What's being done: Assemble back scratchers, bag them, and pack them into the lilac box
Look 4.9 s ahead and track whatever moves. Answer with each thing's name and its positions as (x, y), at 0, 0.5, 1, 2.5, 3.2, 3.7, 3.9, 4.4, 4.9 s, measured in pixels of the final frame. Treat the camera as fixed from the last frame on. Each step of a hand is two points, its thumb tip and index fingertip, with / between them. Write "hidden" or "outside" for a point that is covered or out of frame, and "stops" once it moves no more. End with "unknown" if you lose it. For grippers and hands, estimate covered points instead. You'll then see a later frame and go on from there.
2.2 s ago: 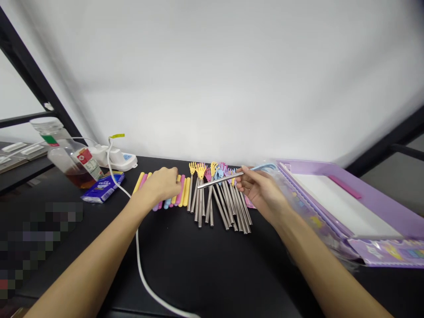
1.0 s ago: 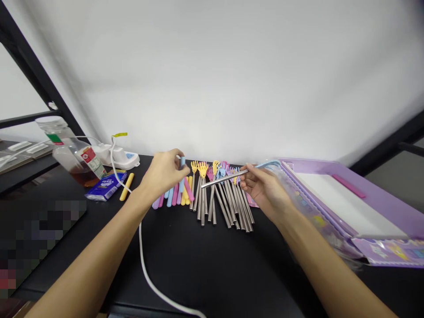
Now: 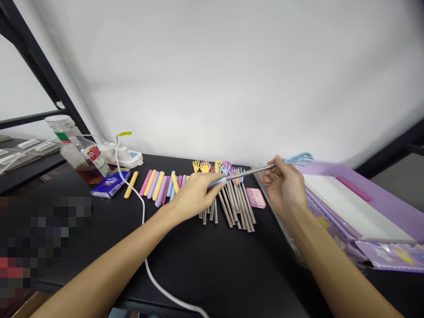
telescopic metal back scratcher with blue claw: (268, 167) (271, 167) (260, 167) (257, 176) (247, 178) (265, 163) (261, 163) (245, 166) (256, 161)
light blue handle grip: (212, 184) (214, 188) (211, 177) (220, 183) (190, 181) (170, 179) (170, 173) (148, 175) (147, 165)
left hand: (225, 183)/(230, 180) (228, 186)/(232, 189) (223, 180)/(223, 172) (226, 182)/(225, 194) (229, 186)/(229, 185) (215, 175)/(216, 169) (213, 171)/(216, 166) (213, 168)/(221, 166) (200, 162)/(203, 164)
right hand: (274, 154)/(276, 165) (278, 153)/(277, 165) (256, 162)/(254, 167) (258, 170)/(262, 179) (230, 186)/(230, 183) (279, 153)/(281, 159) (280, 151)/(277, 162) (290, 149)/(280, 162) (335, 141)/(314, 156)

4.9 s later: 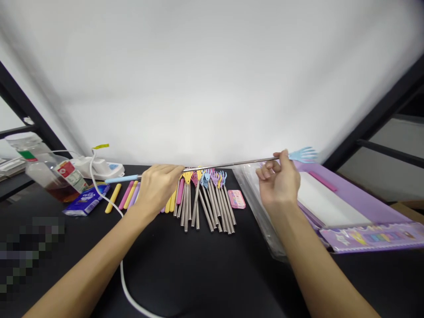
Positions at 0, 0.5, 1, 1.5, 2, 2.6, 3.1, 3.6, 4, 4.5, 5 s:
telescopic metal back scratcher with blue claw: (229, 165) (216, 164) (245, 164) (205, 173) (244, 166) (258, 165) (245, 170) (230, 169) (241, 169) (250, 163) (223, 174)
light blue handle grip: (122, 178) (108, 172) (118, 169) (116, 179) (174, 172) (164, 165) (143, 191) (154, 187) (159, 183) stops
left hand: (178, 171)/(182, 172) (174, 169)/(179, 166) (168, 167)/(170, 168) (194, 176)/(200, 174) (181, 173)/(181, 168) (159, 166)/(160, 167) (198, 181)/(200, 179) (203, 177)/(200, 178) (205, 179)/(200, 178) (176, 167)/(174, 168) (207, 180)/(204, 179)
right hand: (291, 143)/(278, 157) (287, 144)/(274, 158) (342, 152)/(326, 156) (234, 165)/(233, 176) (279, 147)/(272, 162) (314, 151)/(302, 164) (313, 146)/(296, 161) (264, 149)/(253, 163) (269, 150)/(262, 168) (325, 154)/(310, 159) (228, 164)/(224, 174)

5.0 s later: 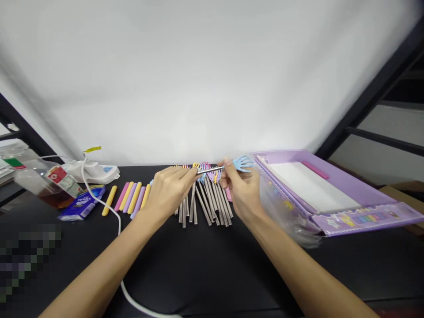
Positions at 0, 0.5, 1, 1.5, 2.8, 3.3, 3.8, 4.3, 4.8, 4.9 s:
telescopic metal back scratcher with blue claw: (217, 169) (244, 159) (214, 171) (224, 172) (221, 177) (225, 174) (233, 174) (212, 168) (204, 169) (204, 170)
light blue handle grip: (154, 182) (122, 165) (151, 189) (173, 216) (184, 188) (197, 195) (210, 212) (216, 213) (208, 211) (208, 213)
clear plastic bag: hidden hidden hidden hidden hidden hidden (251, 190) (242, 181) (217, 174) (212, 167)
left hand: (202, 176)/(199, 175) (162, 163)/(161, 172) (196, 180)/(196, 179) (210, 183)/(214, 203) (198, 186)/(198, 190) (211, 185)/(216, 197) (225, 199)/(229, 197) (224, 190)/(223, 181) (213, 191)/(212, 194) (214, 193)/(219, 190)
right hand: (221, 159)/(218, 168) (323, 144)/(309, 154) (217, 162)/(217, 171) (224, 166)/(219, 170) (218, 176)/(220, 180) (228, 172)/(224, 164) (255, 187)/(258, 176) (232, 176)/(224, 172) (211, 184)/(206, 170) (213, 182)/(206, 171)

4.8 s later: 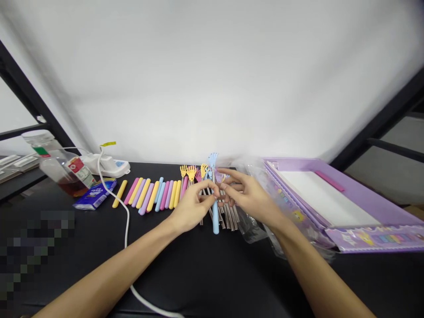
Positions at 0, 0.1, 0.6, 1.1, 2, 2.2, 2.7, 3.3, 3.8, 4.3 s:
telescopic metal back scratcher with blue claw: (213, 170) (213, 172) (202, 169) (195, 180) (199, 194) (209, 174) (225, 194) (216, 186) (205, 177) (193, 171)
light blue handle grip: (215, 213) (215, 215) (217, 208) (226, 204) (241, 194) (248, 181) (270, 189) (260, 185) (236, 192) (219, 208)
clear plastic bag: (227, 177) (221, 169) (200, 152) (209, 177) (198, 176) (198, 172) (197, 182) (200, 177) (190, 170) (192, 168)
left hand: (222, 194)/(220, 196) (222, 195)/(227, 193) (215, 183)/(215, 170) (187, 162)/(199, 164) (178, 163)/(192, 166) (196, 173)/(187, 167) (200, 173)/(189, 163) (202, 173)/(187, 158) (202, 175)/(193, 159) (206, 176)/(204, 170)
right hand: (220, 186)/(215, 172) (221, 185)/(215, 173) (214, 200)/(224, 198) (223, 205)/(217, 198) (247, 186)/(236, 191) (253, 173)/(241, 176) (259, 192)/(260, 192) (250, 186)/(250, 189) (230, 192)/(233, 191) (208, 207)/(216, 202)

